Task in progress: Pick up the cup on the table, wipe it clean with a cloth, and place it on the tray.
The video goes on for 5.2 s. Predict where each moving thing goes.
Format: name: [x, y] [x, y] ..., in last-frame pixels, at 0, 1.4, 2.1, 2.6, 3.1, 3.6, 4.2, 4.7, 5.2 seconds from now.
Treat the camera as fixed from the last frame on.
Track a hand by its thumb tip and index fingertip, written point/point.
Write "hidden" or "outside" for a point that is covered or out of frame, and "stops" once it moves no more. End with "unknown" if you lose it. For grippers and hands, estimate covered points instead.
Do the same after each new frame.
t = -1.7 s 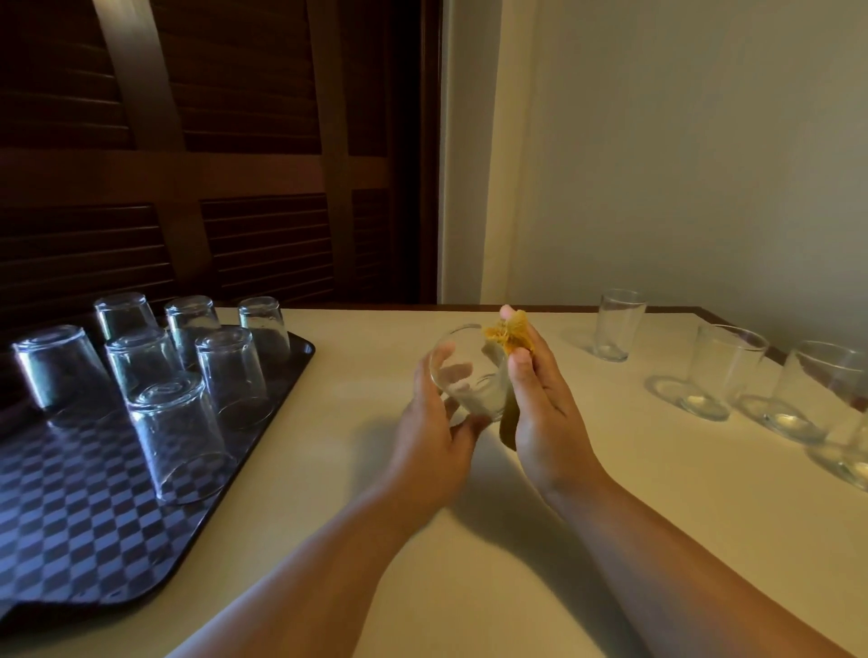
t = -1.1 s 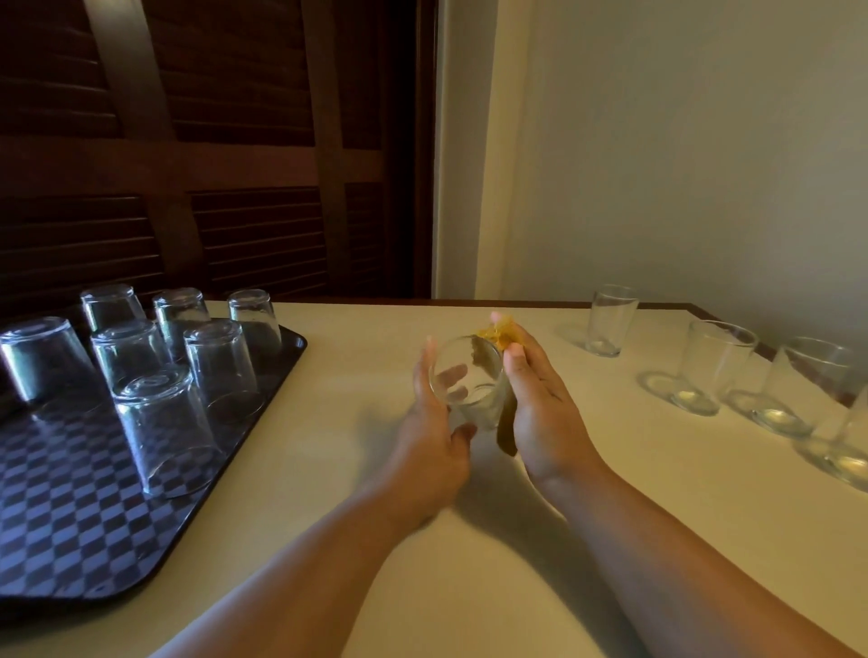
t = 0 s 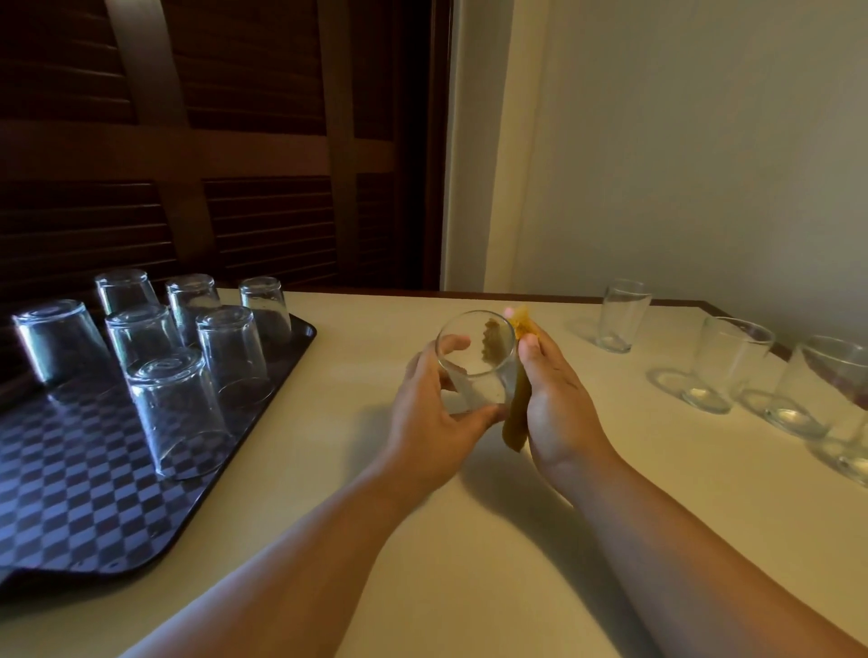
clear drinking glass: [479, 360] [475, 375] [476, 385] [474, 382] [455, 380] [448, 396] [453, 378] [450, 389] [454, 409]
yellow cloth: [515, 366] [503, 330] [524, 384] [511, 401] [502, 397] [495, 381] [494, 406] [487, 380] [490, 388]
left hand: [504, 410]/[467, 340] [500, 423]/[468, 341] [484, 418]/[476, 349] [463, 379]/[457, 334] [464, 394]/[442, 335] [462, 417]/[440, 335] [452, 385]/[433, 344] [467, 411]/[443, 347] [479, 432]/[463, 373]
right hand: [529, 335]/[507, 307] [513, 331]/[493, 289] [497, 374]/[496, 362] [482, 374]/[479, 398] [477, 375]/[475, 393] [478, 384]/[485, 399] [480, 372]/[473, 397] [471, 382]/[480, 399] [479, 391]/[492, 401]

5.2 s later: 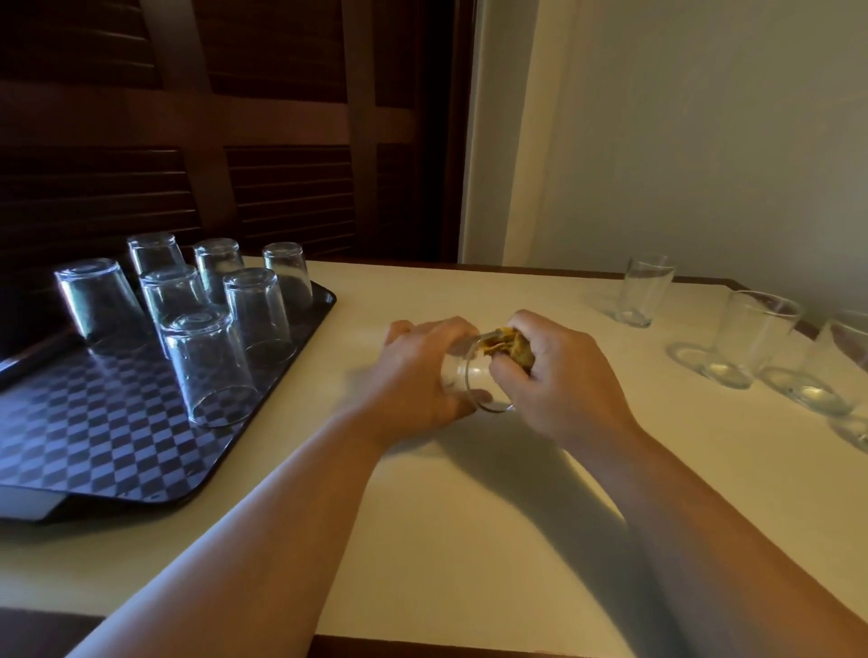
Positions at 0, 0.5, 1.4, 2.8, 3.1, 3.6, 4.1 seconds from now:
clear drinking glass: [471, 370] [488, 308] [485, 360] outside [76, 351] [122, 357] [122, 357]
yellow cloth: [507, 349] [529, 336] [543, 333] [321, 507] [315, 441] [325, 418] [685, 499]
left hand: [494, 393]/[480, 337] [421, 303]/[461, 334] [498, 387]/[487, 321] outside [123, 358]/[60, 345] [109, 376]/[22, 316] [491, 502]/[505, 501]
right hand: [496, 351]/[509, 362] [521, 326]/[520, 337] [526, 328]/[530, 341] [310, 525]/[331, 481] [292, 455]/[317, 420] [297, 423]/[328, 411] [691, 504]/[658, 487]

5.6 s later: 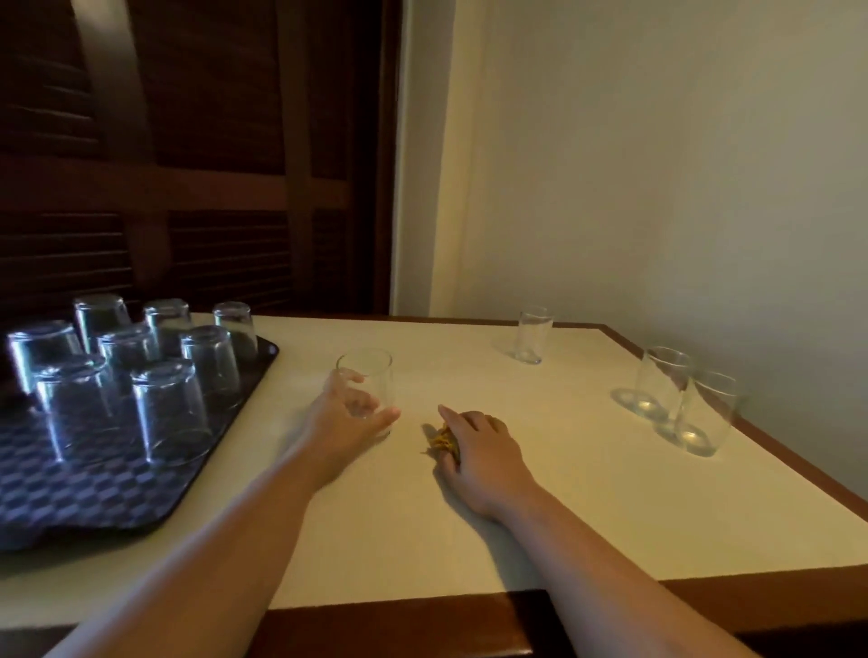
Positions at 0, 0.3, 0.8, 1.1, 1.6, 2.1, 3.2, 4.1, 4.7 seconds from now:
clear drinking glass: [366, 391] [349, 376] [402, 377] [406, 378] [406, 371] [412, 359] [411, 370] stops
yellow cloth: [443, 442] [429, 401] [437, 353] [434, 369] [437, 361] [442, 376] [439, 378] [436, 364] [437, 369]
left hand: [406, 409]/[377, 387] [370, 363]/[360, 376] [427, 403]/[406, 361] [424, 417]/[406, 368] [424, 404]/[404, 355] [418, 400]/[393, 335] [427, 407]/[402, 350] [416, 410]/[396, 345] [413, 415]/[395, 341]
right hand: [441, 445]/[442, 400] [424, 406]/[434, 380] [427, 360]/[425, 330] [431, 368]/[419, 335] [438, 362]/[424, 333] [445, 355]/[429, 342] [443, 358]/[423, 346] [443, 353]/[427, 332] [444, 352]/[425, 333]

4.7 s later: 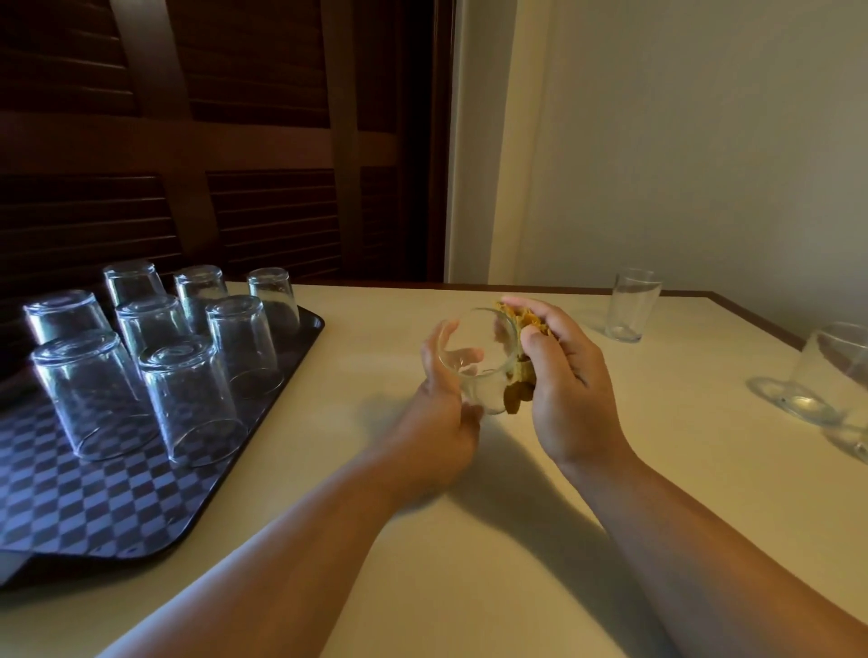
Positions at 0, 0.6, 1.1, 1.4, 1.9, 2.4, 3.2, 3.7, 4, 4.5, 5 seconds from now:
clear drinking glass: [481, 360] [479, 350] [481, 362] [483, 356] [481, 353] [485, 344] [488, 348] [487, 361] [468, 367] [471, 392] [462, 396]
yellow cloth: [522, 353] [519, 364] [521, 349] [525, 359] [523, 344] [523, 358] [520, 360] [534, 349] [512, 356] [511, 366] [504, 375]
left hand: [485, 410]/[462, 312] [498, 409]/[453, 303] [500, 422]/[456, 306] [509, 417]/[445, 300] [502, 412]/[449, 314] [509, 406]/[453, 295] [505, 404]/[449, 291] [490, 407]/[473, 324] [449, 403]/[463, 326] [460, 401]/[469, 330] [466, 412]/[461, 352]
right hand: [535, 329]/[504, 302] [529, 330]/[498, 317] [535, 326]/[508, 295] [535, 328]/[505, 307] [536, 322]/[511, 288] [538, 325]/[507, 308] [540, 326]/[504, 320] [559, 321]/[519, 328] [489, 350]/[494, 300] [494, 371]/[481, 358] [487, 372]/[473, 362]

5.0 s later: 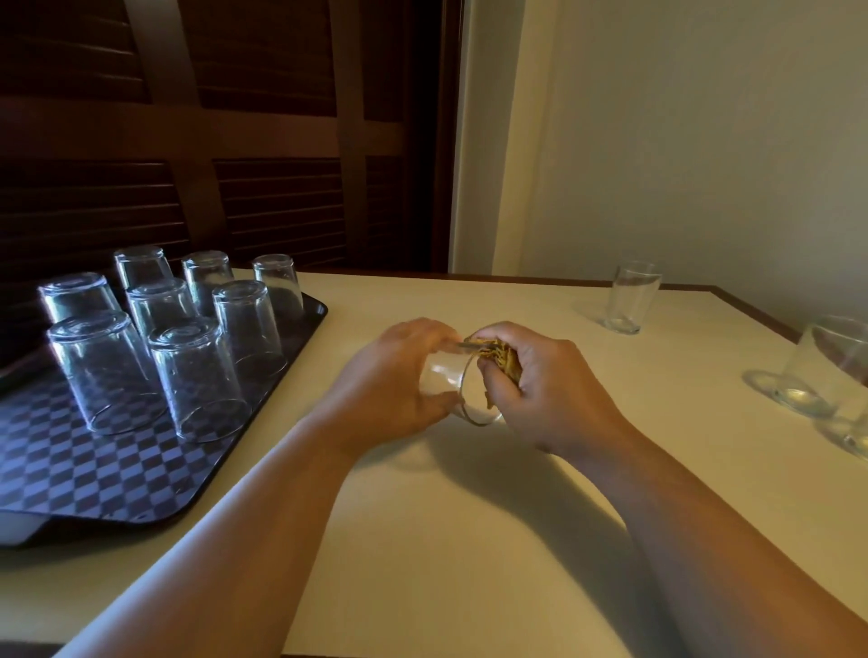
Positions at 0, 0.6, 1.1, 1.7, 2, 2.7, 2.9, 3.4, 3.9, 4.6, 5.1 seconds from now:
clear drinking glass: [458, 380] [463, 365] [459, 364] [454, 382] [451, 375] [457, 364] [455, 372] [462, 360] [455, 352] [397, 310] [469, 370]
yellow cloth: [498, 360] [493, 403] [487, 405] [491, 362] [494, 365] [485, 401] [493, 355] [492, 396] [474, 412] [499, 347] [514, 348]
left hand: [462, 396]/[458, 338] [453, 368]/[448, 324] [449, 366]/[442, 320] [464, 403]/[453, 347] [452, 386]/[446, 329] [449, 369]/[440, 318] [457, 381]/[451, 328] [455, 362]/[450, 313] [445, 361]/[442, 300] [439, 328]/[407, 312] [490, 400]/[471, 344]
right hand: [482, 356]/[469, 346] [476, 358]/[465, 361] [466, 366]/[457, 367] [478, 357]/[464, 349] [477, 360]/[469, 354] [470, 368]/[460, 366] [478, 351]/[467, 339] [474, 354]/[468, 357] [450, 365]/[438, 373] [483, 337]/[505, 308] [504, 325]/[509, 340]

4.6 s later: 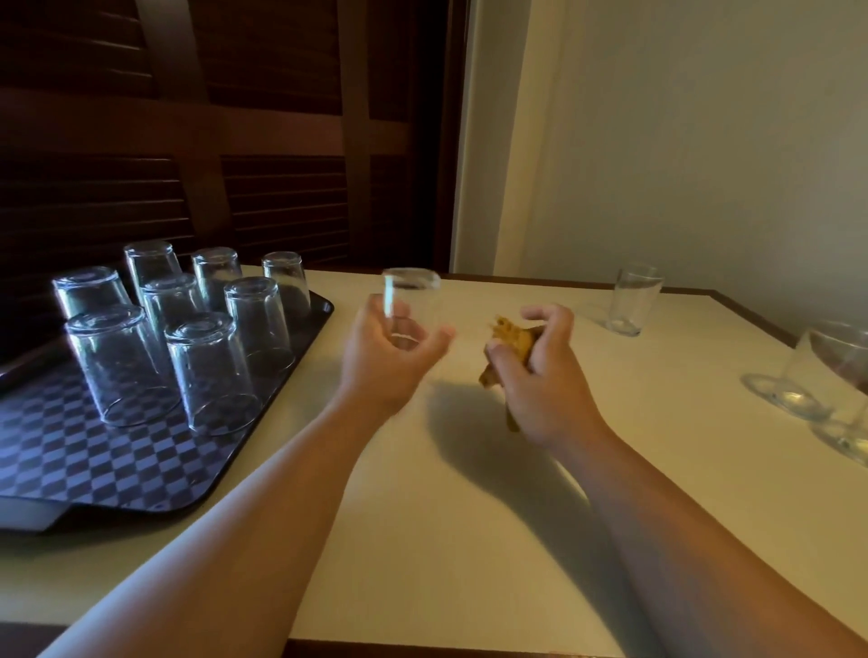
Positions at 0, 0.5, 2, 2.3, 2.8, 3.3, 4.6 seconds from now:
clear drinking glass: [411, 309] [480, 369] [254, 387] outside [31, 350] outside hidden
yellow cloth: [509, 347] [524, 348] [359, 449] [321, 444] [315, 382] [328, 442] [671, 365]
left hand: [450, 328]/[418, 311] [498, 399]/[481, 344] [297, 392]/[282, 361] outside [76, 358]/[9, 338] [120, 382]/[60, 324] [675, 307]/[594, 275]
right hand: [493, 337]/[514, 310] [514, 326]/[519, 340] [337, 498]/[338, 499] [296, 446]/[307, 420] [299, 384]/[308, 374] [313, 441]/[319, 423] [668, 362]/[662, 359]

